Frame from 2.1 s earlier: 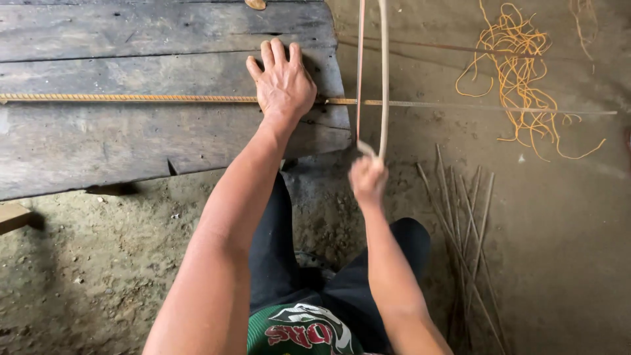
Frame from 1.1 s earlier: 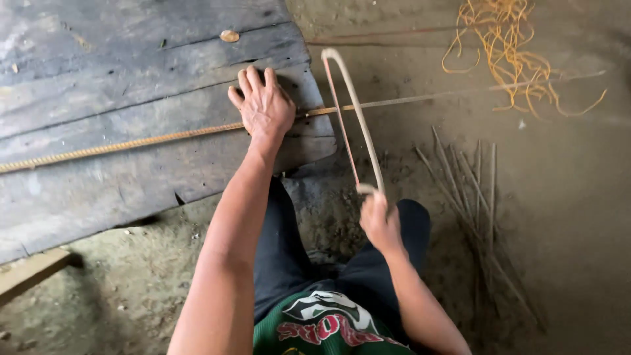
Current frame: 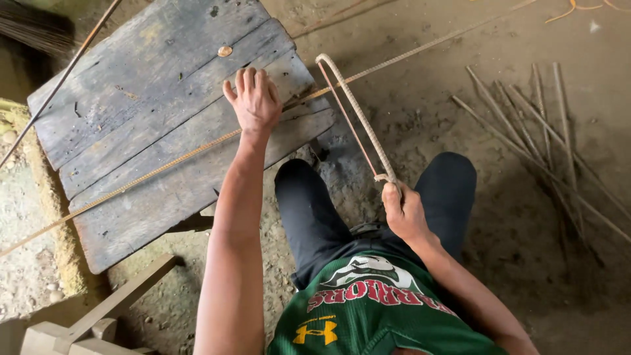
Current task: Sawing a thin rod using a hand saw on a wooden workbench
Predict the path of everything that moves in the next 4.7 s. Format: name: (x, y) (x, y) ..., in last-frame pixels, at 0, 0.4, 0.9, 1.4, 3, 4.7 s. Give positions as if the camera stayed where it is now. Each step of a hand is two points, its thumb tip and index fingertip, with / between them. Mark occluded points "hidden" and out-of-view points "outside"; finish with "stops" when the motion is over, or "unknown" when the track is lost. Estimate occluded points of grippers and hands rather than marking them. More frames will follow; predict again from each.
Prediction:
hacksaw with bent rebar frame: (358, 125) (352, 110) (351, 108) (343, 111) (356, 117) (317, 54)
left hand: (266, 83)/(261, 79) (256, 67)/(253, 73) (257, 71)/(255, 74) (265, 80)/(261, 80) (268, 85)/(256, 77) (268, 86)/(256, 79)
right hand: (388, 191)/(380, 191) (387, 184)/(385, 193) (380, 177)/(382, 189) (377, 174)/(370, 185) (388, 184)/(396, 203) (349, 108)/(339, 114)

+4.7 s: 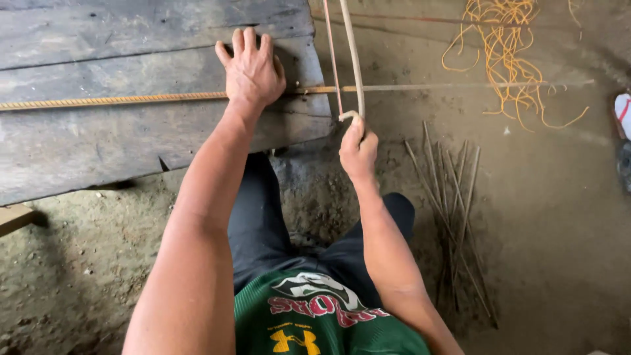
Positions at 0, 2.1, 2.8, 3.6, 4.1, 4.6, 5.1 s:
hacksaw with bent rebar frame: (345, 57) (355, 138) (356, 135) (354, 48) (343, 131) (367, 137) (372, 129)
left hand: (275, 63)/(264, 48) (276, 62)/(265, 51) (277, 62)/(266, 50) (276, 63)/(265, 49) (277, 63)/(266, 48) (283, 68)/(277, 54) (289, 73)/(277, 57)
right hand: (354, 129)/(339, 128) (362, 212)/(359, 201) (363, 209)/(358, 225) (354, 118)/(341, 125) (349, 212)/(346, 228) (378, 229)/(366, 220) (374, 210)/(368, 226)

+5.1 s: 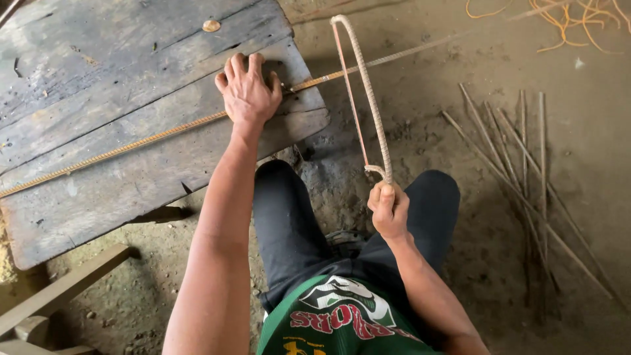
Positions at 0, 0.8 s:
hacksaw with bent rebar frame: (362, 105) (341, 97)
right hand: (383, 187)/(386, 205) (370, 177)/(375, 195)

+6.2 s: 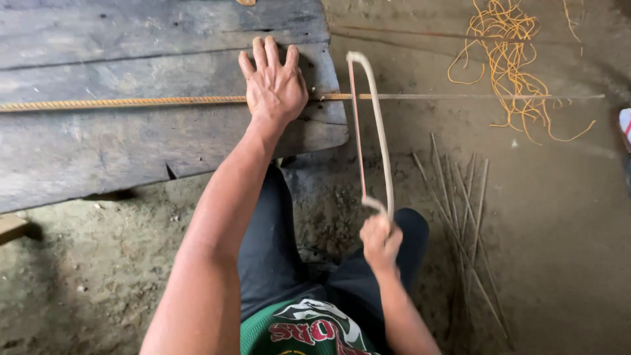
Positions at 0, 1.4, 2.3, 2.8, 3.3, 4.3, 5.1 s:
hacksaw with bent rebar frame: (370, 138) (366, 91) (367, 101) (355, 45) (359, 49) (373, 147) (370, 70)
right hand: (377, 218)/(381, 221) (386, 171)/(373, 172) (396, 163)/(389, 193) (385, 117)/(377, 146) (376, 119)/(368, 140) (390, 229)/(382, 242) (381, 164)/(374, 162)

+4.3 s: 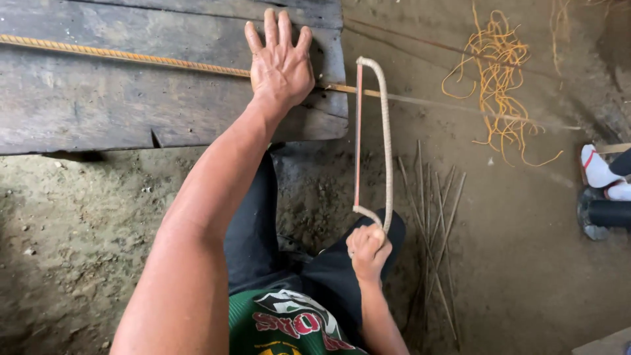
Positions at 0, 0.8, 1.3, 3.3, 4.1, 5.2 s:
hacksaw with bent rebar frame: (373, 146) (380, 67) (373, 130) (386, 48) (391, 101) (375, 104)
left hand: (302, 60)/(303, 34) (300, 59)/(303, 33) (300, 58)/(303, 31) (304, 59)/(308, 31) (309, 62)/(306, 41) (309, 60)/(310, 44)
right hand: (376, 229)/(367, 241) (375, 164)/(368, 161) (375, 217)/(367, 216) (391, 113)/(379, 147) (390, 164)/(365, 176) (356, 185)/(351, 200)

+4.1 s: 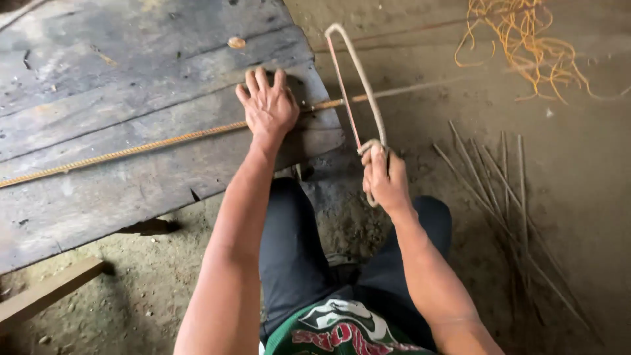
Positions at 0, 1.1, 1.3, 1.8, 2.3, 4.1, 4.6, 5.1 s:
hacksaw with bent rebar frame: (357, 99) (353, 107) (367, 107) (360, 108) (356, 111) (386, 162) (347, 95) (334, 76)
right hand: (377, 152)/(362, 171) (363, 182)/(366, 198) (385, 182)/(377, 201) (380, 183)/(376, 202) (381, 182)/(378, 202) (422, 233)/(420, 235) (389, 135)/(385, 159) (364, 88)/(367, 121)

